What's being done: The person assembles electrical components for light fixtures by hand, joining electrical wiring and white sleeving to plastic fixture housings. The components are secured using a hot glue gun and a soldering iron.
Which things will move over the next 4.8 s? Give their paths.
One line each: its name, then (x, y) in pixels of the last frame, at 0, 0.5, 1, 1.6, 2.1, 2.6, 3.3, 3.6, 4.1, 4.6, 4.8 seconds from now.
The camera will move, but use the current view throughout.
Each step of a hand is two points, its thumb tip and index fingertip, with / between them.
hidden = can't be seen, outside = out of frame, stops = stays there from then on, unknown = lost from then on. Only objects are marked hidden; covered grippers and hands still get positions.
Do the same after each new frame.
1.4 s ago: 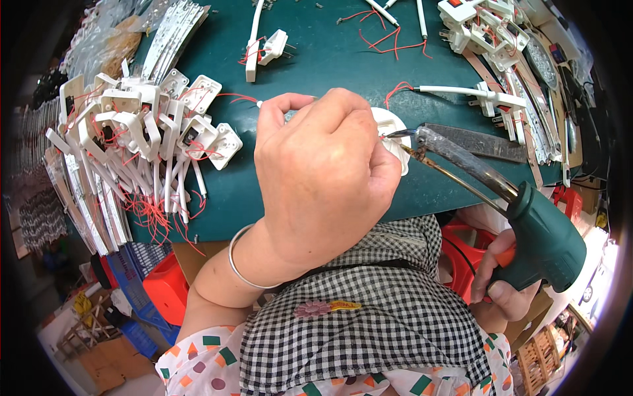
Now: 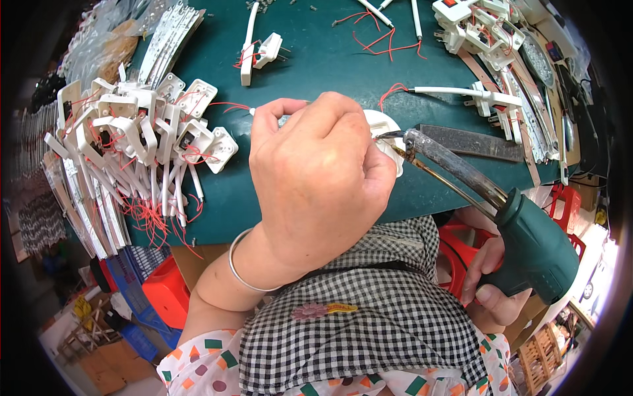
green soldering gun: (520, 220) (521, 219) (522, 220) (522, 225) (530, 221) (548, 218) (555, 212) (544, 177) (451, 76) (430, 78) (430, 79)
right hand: (483, 291)/(490, 257) (484, 290)/(492, 253) (486, 288)/(494, 248) (480, 293)/(491, 263) (490, 289)/(499, 246) (502, 292)/(512, 232) (506, 289)/(516, 213) (471, 258)/(502, 173) (388, 177)/(411, 105) (365, 178)/(384, 115) (365, 180)/(386, 111)

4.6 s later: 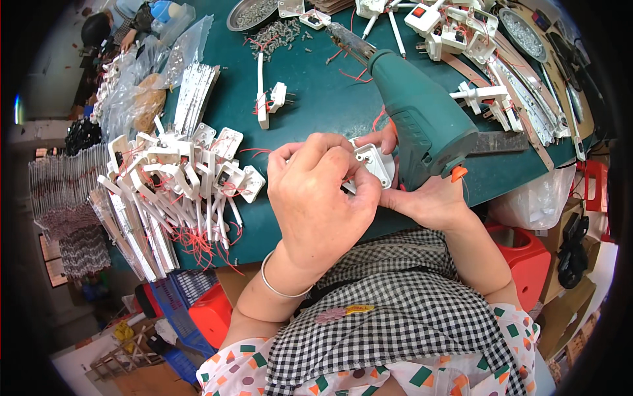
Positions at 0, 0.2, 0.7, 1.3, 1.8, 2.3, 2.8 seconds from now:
green soldering gun: (408, 95) (409, 96) (411, 97) (419, 90) (523, 109) (519, 108) (514, 112)
white switch housing with red wires: (369, 165) (370, 166) (370, 169) (352, 174) (383, 184) (88, 152) (121, 166)
left hand: (352, 173)/(352, 171) (352, 175)/(353, 173) (354, 177)/(353, 177) (310, 184)/(326, 161) (323, 206)/(328, 190) (102, 195)/(92, 181) (143, 194)/(127, 188)
right hand: (368, 193)/(374, 137) (369, 195)/(377, 134) (369, 192)/(373, 141) (369, 194)/(389, 115) (390, 200)/(471, 102) (431, 195)/(478, 109) (436, 193)/(481, 115)

